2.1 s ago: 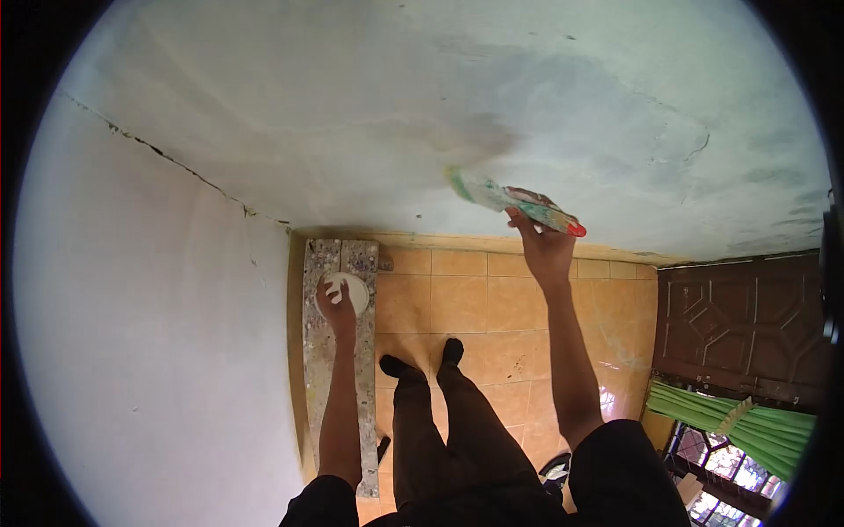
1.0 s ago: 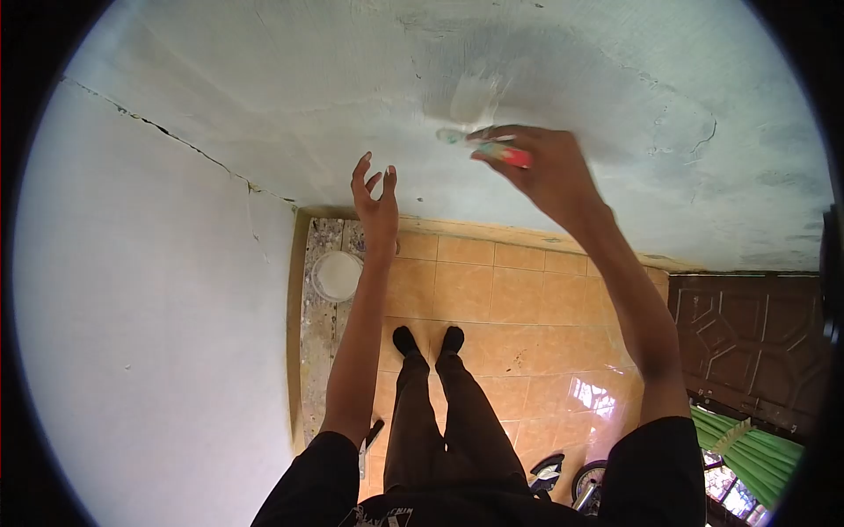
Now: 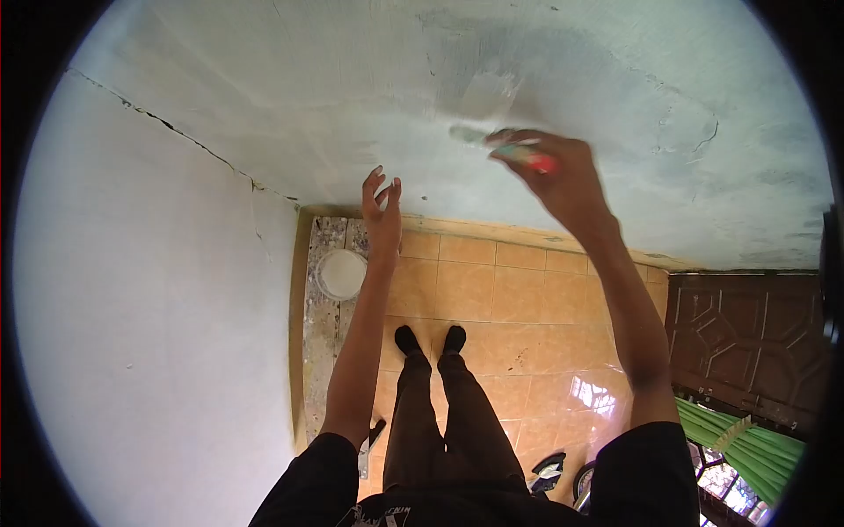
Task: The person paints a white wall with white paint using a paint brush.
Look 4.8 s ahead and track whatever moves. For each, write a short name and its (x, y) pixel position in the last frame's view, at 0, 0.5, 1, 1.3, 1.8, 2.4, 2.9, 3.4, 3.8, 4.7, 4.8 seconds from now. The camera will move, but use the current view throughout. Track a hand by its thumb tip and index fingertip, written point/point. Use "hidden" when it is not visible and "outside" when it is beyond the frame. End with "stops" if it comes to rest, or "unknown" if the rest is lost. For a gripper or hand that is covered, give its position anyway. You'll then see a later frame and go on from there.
green paint brush with red-tipped handle: (498, 146) (577, 72) (470, 155) (555, 75) (490, 168) (643, 94) (512, 180) (581, 122) (529, 123) (565, 140) (526, 144)
left hand: (403, 189)/(384, 170) (400, 198)/(386, 180) (389, 206)/(381, 192) (394, 205)/(385, 192) (398, 207)/(392, 195) (423, 213)/(415, 201) (418, 214)/(410, 203) (427, 217)/(419, 207) (426, 222)/(418, 212) (446, 220)/(438, 212) (450, 219)/(443, 211)
right hand: (500, 157)/(498, 143) (566, 69)/(557, 46) (474, 174)/(466, 164) (548, 90)/(542, 65) (497, 184)/(487, 166) (628, 94)/(628, 91) (513, 197)/(504, 184) (570, 134)/(564, 118) (532, 130)/(539, 120) (559, 152)/(561, 132) (529, 149)/(528, 140)

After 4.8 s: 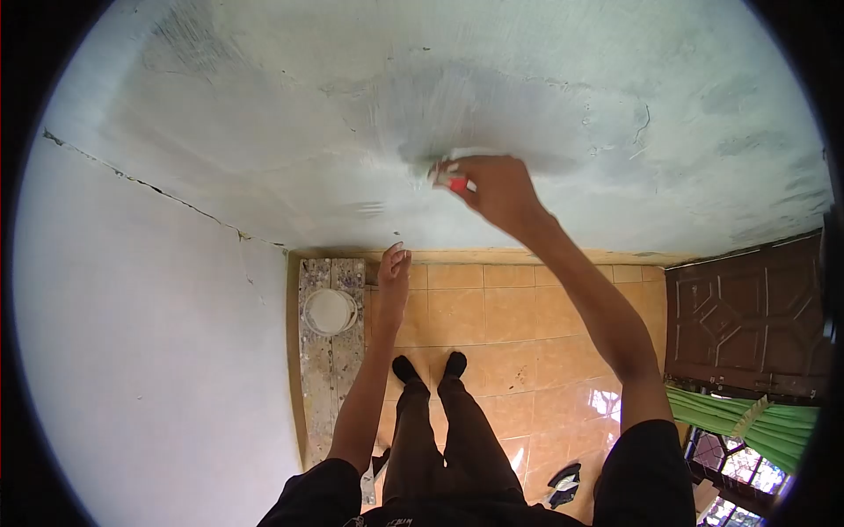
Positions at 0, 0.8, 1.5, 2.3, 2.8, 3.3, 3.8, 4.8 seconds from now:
green paint brush with red-tipped handle: (444, 177) (549, 95) (519, 153) (489, 158) (483, 179) (492, 169) (521, 143) (525, 164)
left hand: (407, 252)/(402, 245) (403, 259)/(399, 250) (403, 258)/(398, 250) (410, 262)/(404, 253) stops
right hand: (446, 181)/(446, 173) (536, 105)/(533, 91) (511, 162)/(510, 152) (503, 170)/(501, 157) (489, 188)/(494, 180) (492, 179)/(495, 177) (516, 158)/(515, 146) (558, 191)/(530, 160)

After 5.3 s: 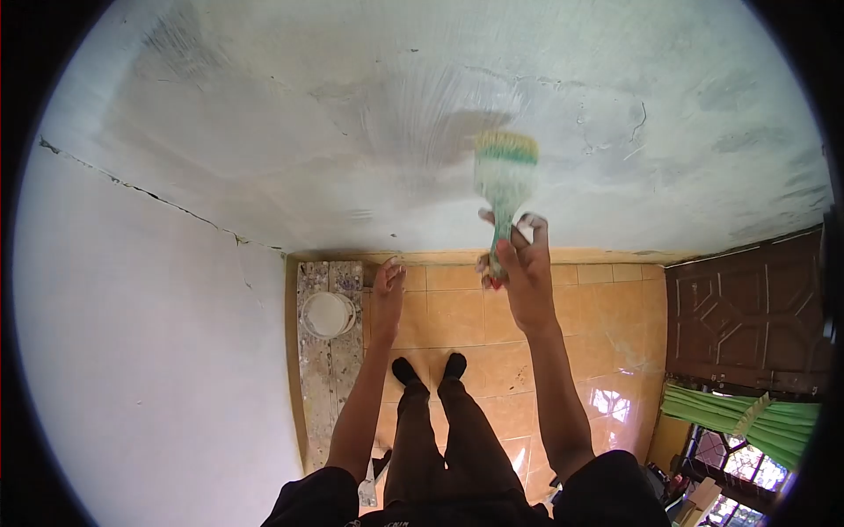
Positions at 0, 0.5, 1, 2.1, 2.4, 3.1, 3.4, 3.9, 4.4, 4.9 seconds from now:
green paint brush with red-tipped handle: (505, 187) (474, 184) (484, 180) (444, 193) (413, 138) (403, 200) (371, 146) (411, 128) (457, 137) (402, 126)
left hand: (400, 268)/(395, 261) (398, 272)/(393, 264) (394, 256)/(387, 245) (324, 197)/(325, 191) (315, 198)/(323, 191) (306, 199)/(320, 190) (309, 201)/(324, 192) (306, 200)/(325, 192) (316, 200)/(325, 192) (326, 200)/(333, 192)
right hand: (502, 234)/(514, 216) (474, 212)/(460, 221) (483, 203)/(469, 222) (443, 211)/(441, 235) (409, 163)/(407, 193) (400, 223)/(398, 246) (369, 170)/(373, 198) (407, 159)/(402, 185) (452, 165)/(444, 193) (405, 153)/(407, 178)

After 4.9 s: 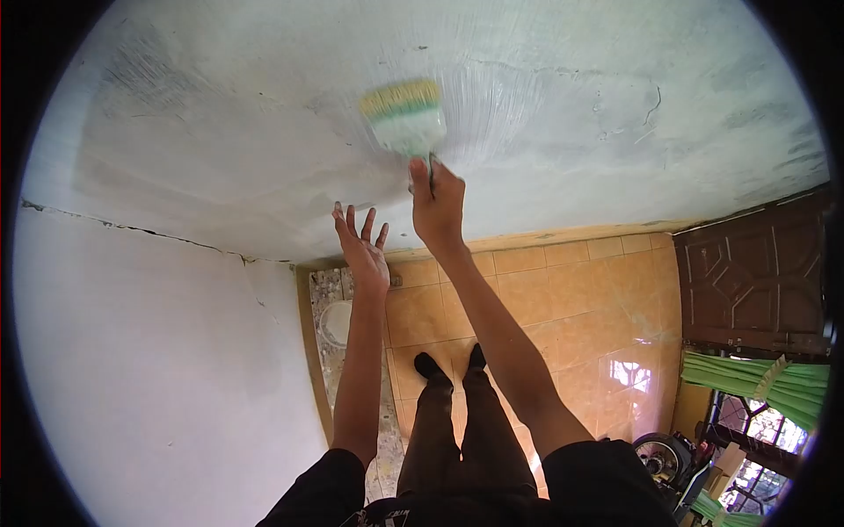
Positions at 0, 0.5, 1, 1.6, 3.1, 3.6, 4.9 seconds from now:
green paint brush with red-tipped handle: (407, 128) (402, 121) (418, 154) (392, 161) (461, 122) (508, 96) (488, 183)
left hand: (334, 215)/(339, 203) (332, 215)/(338, 204) (334, 217)/(339, 204) (334, 217)/(340, 204) (340, 219)/(351, 203) (353, 213)/(356, 202) (361, 214)/(359, 203)
right hand: (416, 157)/(419, 183) (411, 154)/(413, 182) (420, 187)/(423, 186) (407, 188)/(413, 208) (457, 155)/(453, 187) (504, 137)/(496, 174) (492, 209)/(488, 228)

